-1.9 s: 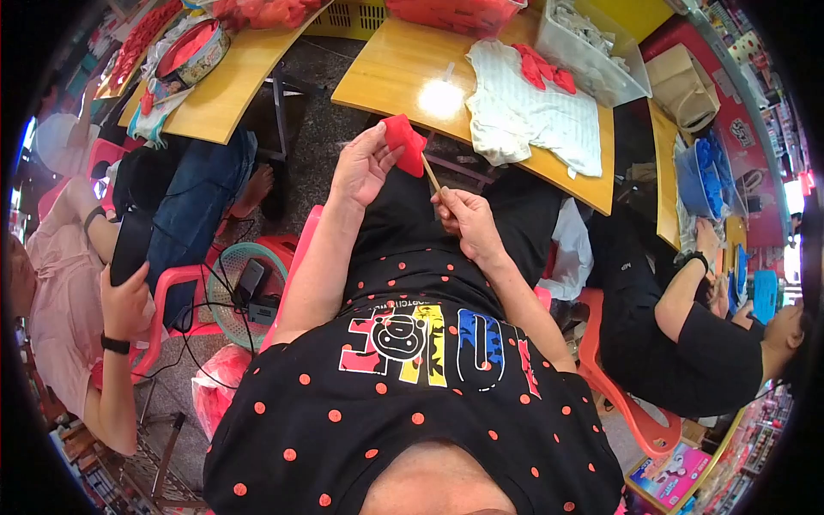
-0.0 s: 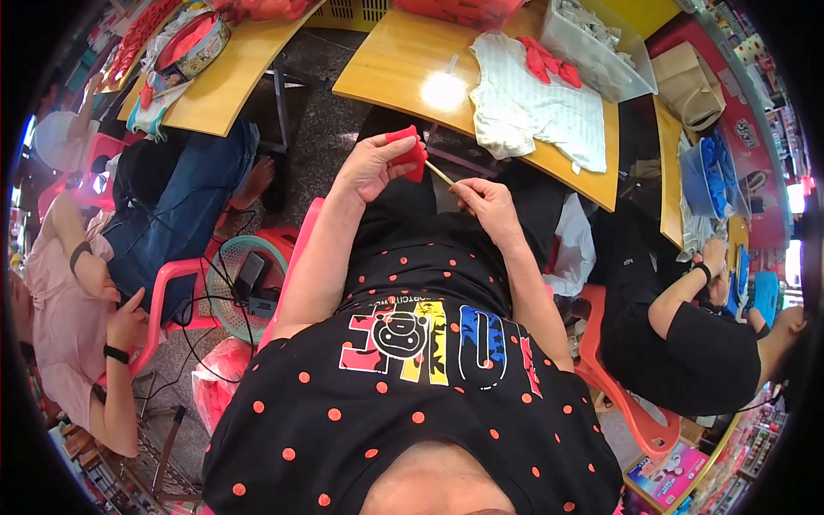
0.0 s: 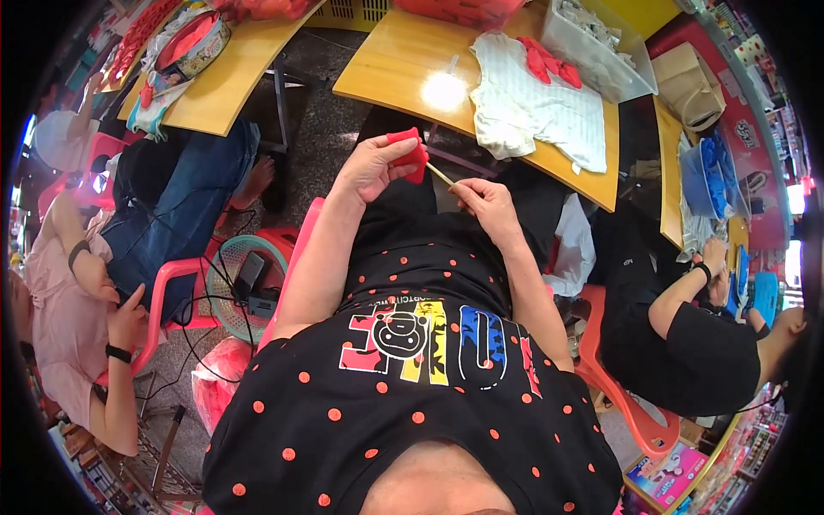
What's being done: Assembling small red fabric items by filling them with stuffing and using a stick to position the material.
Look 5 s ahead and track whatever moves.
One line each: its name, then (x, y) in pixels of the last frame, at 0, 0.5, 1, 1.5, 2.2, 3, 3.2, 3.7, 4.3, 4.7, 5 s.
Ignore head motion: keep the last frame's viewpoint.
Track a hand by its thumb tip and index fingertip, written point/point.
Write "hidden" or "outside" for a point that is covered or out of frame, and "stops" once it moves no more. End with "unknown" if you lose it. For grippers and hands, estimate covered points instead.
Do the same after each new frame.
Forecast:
small red fabric pouch: (411, 151) (412, 153) (405, 142) (408, 135) (416, 140) (410, 157) (410, 150) (426, 136) (421, 143) (428, 141) (422, 133)
left hand: (410, 137)/(415, 136) (415, 142)/(417, 141) (381, 121)/(397, 122) (399, 115)/(404, 116) (394, 116)/(404, 117) (415, 144)/(418, 144) (418, 142)/(420, 140) (408, 127)/(411, 115) (395, 123)/(404, 120) (402, 126)/(410, 122) (397, 125)/(399, 120)
right hand: (458, 187)/(452, 192) (451, 185)/(447, 190) (448, 186)/(441, 199) (445, 182)/(435, 194) (446, 182)/(436, 194) (451, 190)/(445, 202) (448, 187)/(440, 197) (454, 178)/(451, 183) (443, 184)/(436, 196) (448, 182)/(438, 191) (448, 184)/(443, 192)

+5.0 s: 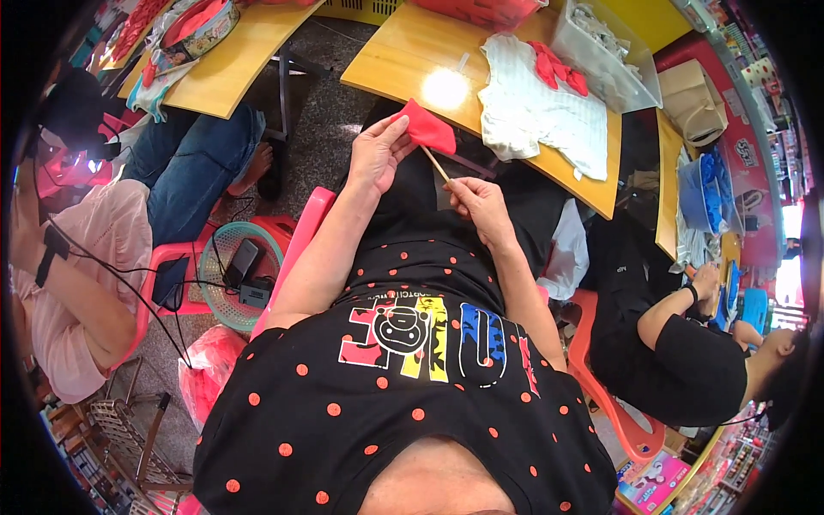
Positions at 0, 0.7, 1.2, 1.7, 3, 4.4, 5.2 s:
small red fabric pouch: (429, 129) (433, 140) (430, 129) (453, 116) (430, 122) (470, 82) (494, 95)
wooden stick: (436, 165) (450, 172) (441, 164) (461, 149) (440, 156) (492, 91) (498, 108)
left hand: (404, 119)/(406, 114) (419, 132)/(418, 128) (400, 118)/(413, 121) (400, 122)/(417, 121) (402, 118)/(411, 110) (446, 77)/(453, 82) (469, 91)/(469, 93)
right hand: (451, 181)/(445, 189) (459, 182)/(461, 179) (456, 180)/(449, 183) (469, 165)/(457, 173) (454, 178)/(452, 180) (493, 117)/(492, 107) (494, 105)/(492, 114)

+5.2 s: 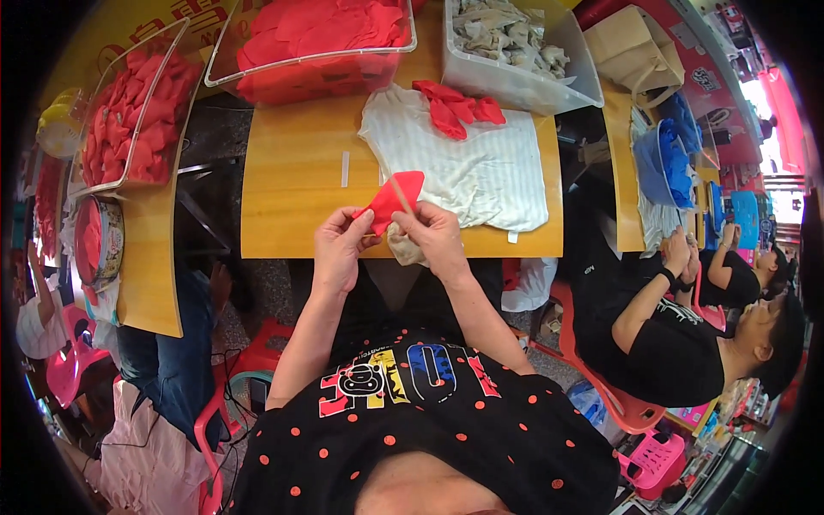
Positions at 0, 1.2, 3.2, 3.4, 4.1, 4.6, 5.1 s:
small red fabric pouch: (393, 200) (350, 215) (324, 194) (320, 193) stops
wooden stick: (404, 203) (391, 147) (395, 135) stops
bunch of beige stuffing packets: hidden hidden (558, 41) (586, 71) (517, 184) (508, 183) (508, 183)
left hand: (364, 212)/(365, 211) (349, 217)/(350, 213) (314, 198)/(320, 183) stops
right hand: (396, 215)/(399, 221) (418, 177)/(415, 163) (571, 25)/(562, 16) (602, 52)/(591, 40) (526, 183)/(532, 165) (519, 178)/(520, 164) (504, 192)/(513, 164)

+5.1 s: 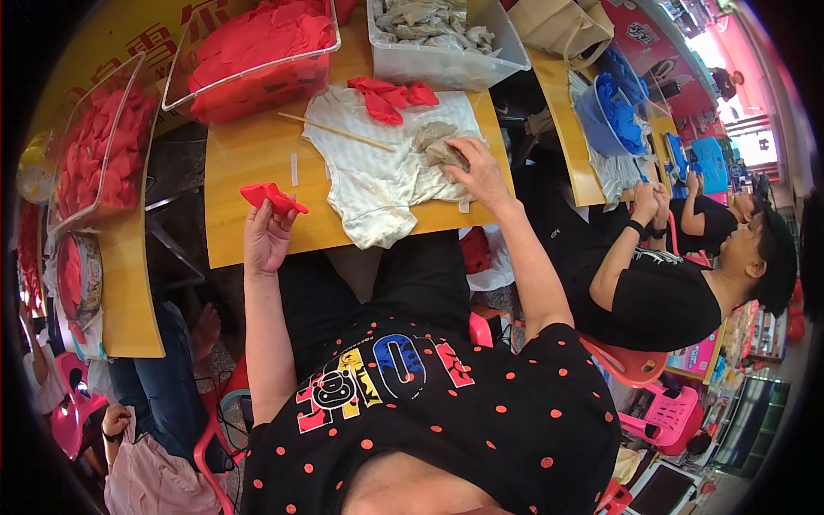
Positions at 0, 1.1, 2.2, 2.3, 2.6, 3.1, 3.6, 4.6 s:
small red fabric pouch: (272, 198) (363, 219) (343, 224) (343, 221) (348, 236) (348, 227) (333, 213) (321, 206)
beige stuffing packet: (449, 154) (375, 176) (369, 232) (369, 232) (368, 224) (365, 224) (366, 228) (371, 219)
left hand: (264, 202)/(272, 190) (358, 224)/(363, 213) (338, 223)/(342, 215) (340, 223)/(344, 215) (345, 238)/(348, 230) (345, 228)/(347, 224) (332, 211)/(332, 212) (314, 204)/(318, 205)
right hand: (448, 169)/(453, 141) (377, 185)/(371, 178) (357, 197)/(350, 189) (356, 200)/(351, 192) (357, 204)/(357, 187) (371, 199)/(358, 195) (350, 213)/(348, 201) (363, 210)/(362, 197)

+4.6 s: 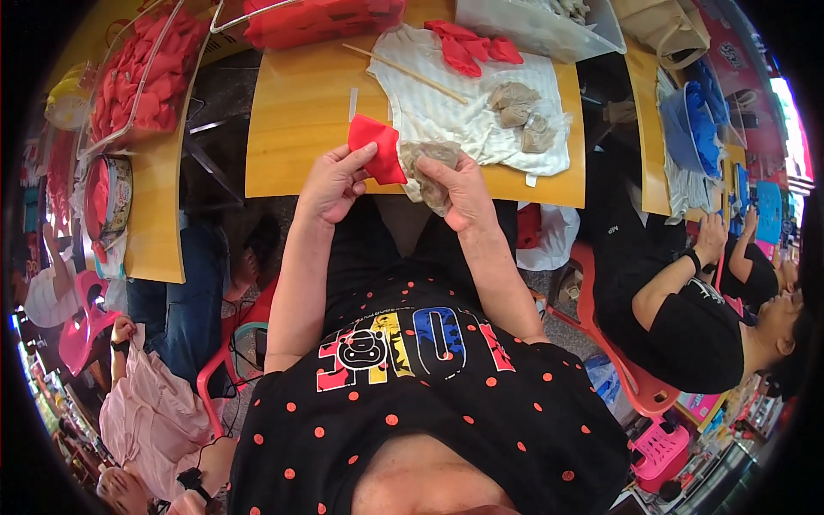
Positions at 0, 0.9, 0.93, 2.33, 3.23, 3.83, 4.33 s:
small red fabric pouch: (376, 148) (394, 167) (393, 167) (403, 157) (394, 156) stops
left hand: (369, 145)/(373, 146) (389, 159)/(398, 164) (391, 160)/(400, 166) (412, 165)/(391, 127) (397, 150)/(393, 137) (405, 166)/(403, 148) (401, 151)/(400, 141)
right hand: (423, 161)/(424, 146) (416, 170)/(418, 162) (416, 170)/(419, 162) (421, 158)/(421, 150) (426, 159)/(419, 154) (420, 162)/(423, 153) (425, 154)/(427, 148)

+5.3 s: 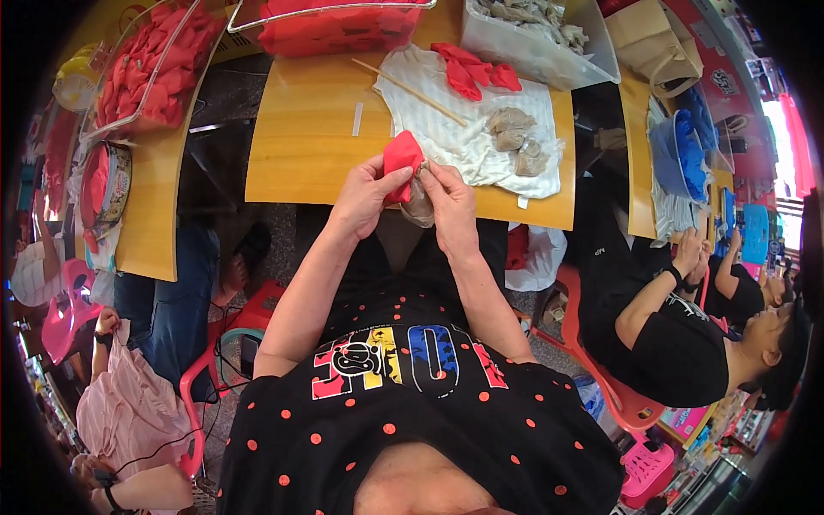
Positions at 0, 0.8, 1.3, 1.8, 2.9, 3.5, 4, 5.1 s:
small red fabric pouch: (402, 164) (406, 165) (409, 168) (401, 168) (407, 164) (387, 172) (381, 174) (405, 198)
beige stuffing packet: (420, 201) (425, 198) (425, 199) (415, 203) (414, 205) (415, 193) (421, 186) (438, 204)
left hand: (408, 168)/(413, 157) (407, 159)/(418, 156) (414, 171)/(421, 167) (400, 163)/(409, 168) (413, 178)/(417, 188) (396, 169)/(388, 149) (382, 160)/(387, 149) (410, 170)/(423, 171)
right hand: (424, 174)/(420, 160) (427, 167)/(425, 168) (433, 167)/(433, 156) (407, 187)/(415, 159) (425, 173)/(418, 155) (407, 183)/(419, 159) (419, 200)/(417, 164) (431, 190)/(427, 179)

